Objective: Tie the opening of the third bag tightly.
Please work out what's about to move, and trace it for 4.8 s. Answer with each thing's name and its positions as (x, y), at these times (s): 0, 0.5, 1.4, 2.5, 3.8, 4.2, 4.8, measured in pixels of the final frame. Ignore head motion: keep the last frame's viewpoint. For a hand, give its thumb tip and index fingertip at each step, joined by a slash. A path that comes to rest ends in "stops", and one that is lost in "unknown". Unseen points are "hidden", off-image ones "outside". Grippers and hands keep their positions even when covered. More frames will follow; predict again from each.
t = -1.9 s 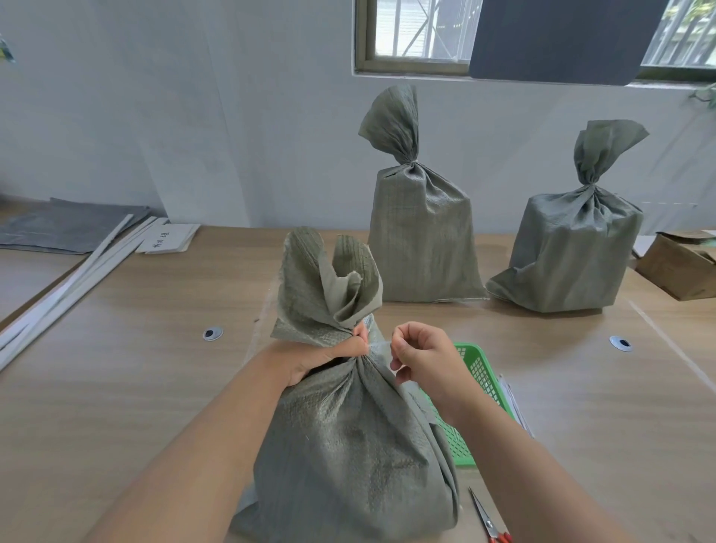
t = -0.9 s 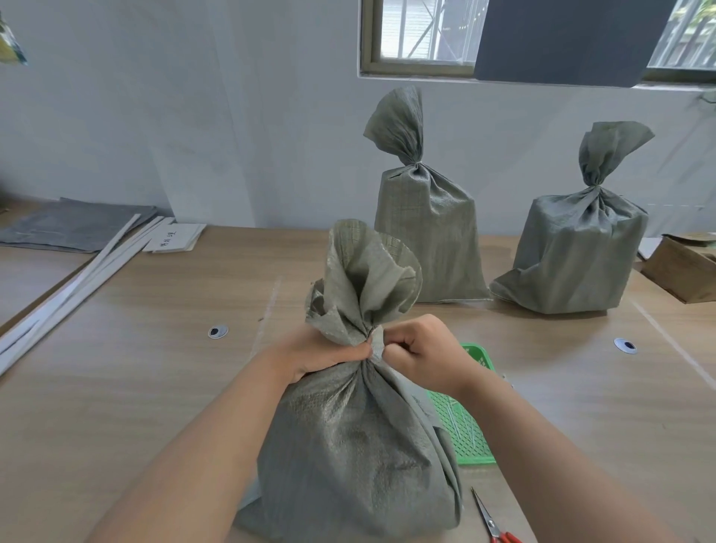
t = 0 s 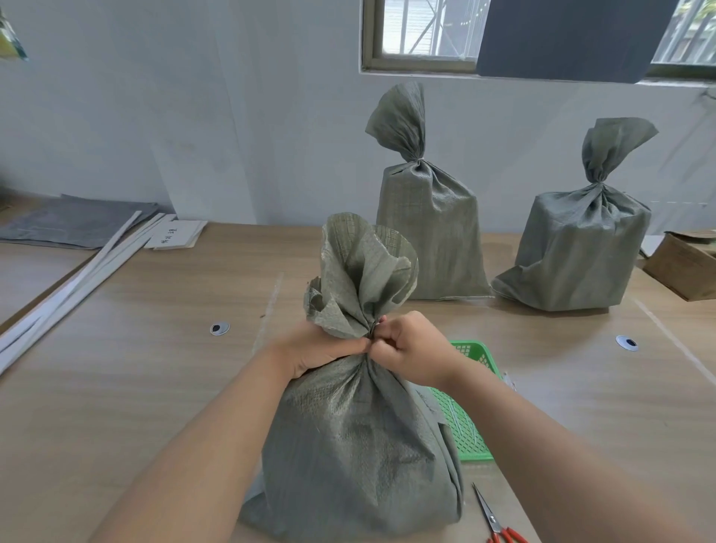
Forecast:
gray-green woven sack: (356, 403) (360, 401) (359, 394) (391, 400) (378, 411) (373, 411) (379, 422)
red-handled scissors: (498, 528) (498, 528) (498, 528) (498, 528) (527, 509) (500, 432) (431, 406)
white zip tie: (373, 331) (379, 329) (384, 320) (429, 326) (417, 326) (416, 320) (435, 332)
left hand: (377, 345)/(384, 329) (385, 338)/(384, 326) (385, 331)/(383, 325) (408, 342)/(411, 313) (396, 336)/(392, 308) (386, 317)/(383, 308) (409, 324)/(405, 317)
right hand: (372, 341)/(395, 352) (385, 331)/(406, 343) (390, 327)/(392, 332) (474, 492)/(475, 465) (521, 526)/(520, 497) (473, 418)/(485, 406) (408, 374)/(410, 394)

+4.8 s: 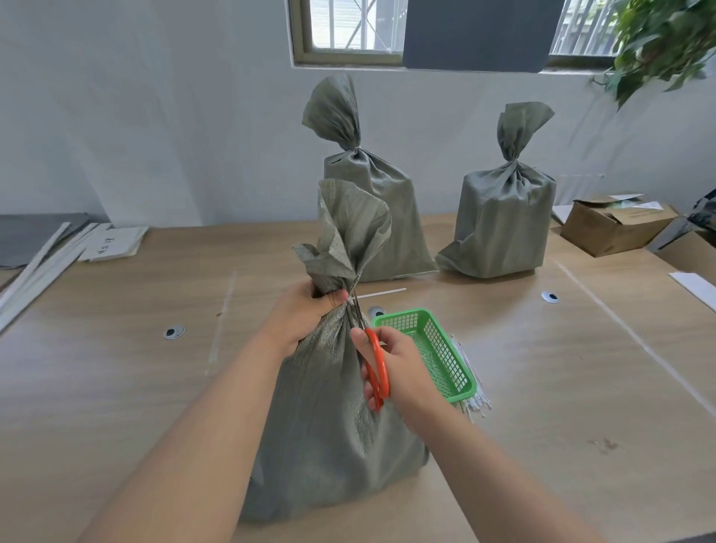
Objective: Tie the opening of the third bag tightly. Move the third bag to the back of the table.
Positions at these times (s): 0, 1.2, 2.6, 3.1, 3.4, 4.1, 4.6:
gray-green woven sack: (333, 378) (339, 373) (344, 361) (342, 358) (338, 358) (324, 371) (325, 374)
red-handled scissors: (371, 350) (370, 344) (456, 477) (451, 482) stops
white zip tie: (375, 294) hidden hidden hidden hidden (322, 304) (336, 307)
left hand: (351, 290)/(349, 285) (358, 289)/(357, 282) (350, 292)/(346, 287) (349, 292)/(347, 287) (344, 289)/(345, 278) (302, 337)/(281, 303) (304, 417)/(284, 384)
right hand: (351, 328)/(357, 348) (352, 318)/(362, 320) (457, 476)/(462, 473) (457, 483)/(460, 476) (451, 424)/(445, 416) (352, 376)/(360, 324) (364, 418)/(366, 358)

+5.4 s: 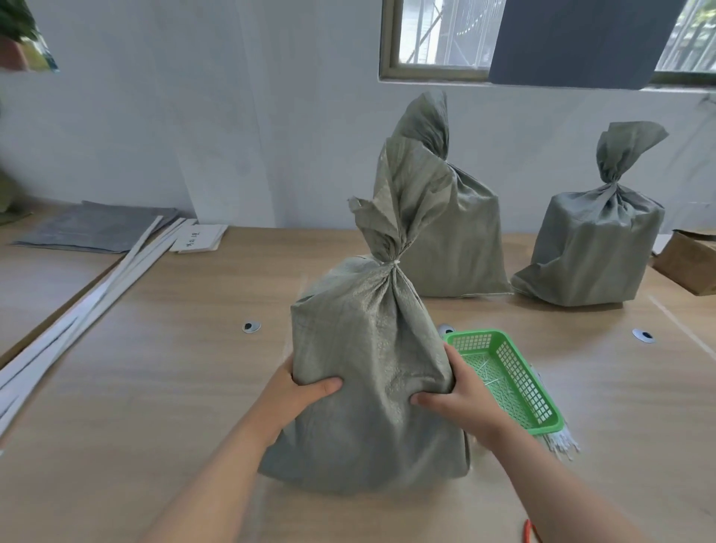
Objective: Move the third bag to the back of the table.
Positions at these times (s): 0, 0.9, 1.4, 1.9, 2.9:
gray-green woven sack: (369, 341) (324, 224) (325, 209) (322, 201) (324, 211)
white zip tie: (393, 263) (335, 171) (334, 167) (336, 162) (332, 173)
left hand: (344, 387)/(328, 357) (307, 249)/(296, 243) (310, 231)/(302, 222) (309, 221)/(301, 212) (306, 238)/(294, 223)
right hand: (418, 403)/(420, 350) (352, 263)/(356, 230) (346, 243)/(350, 216) (344, 237)/(346, 213) (341, 241)/(355, 220)

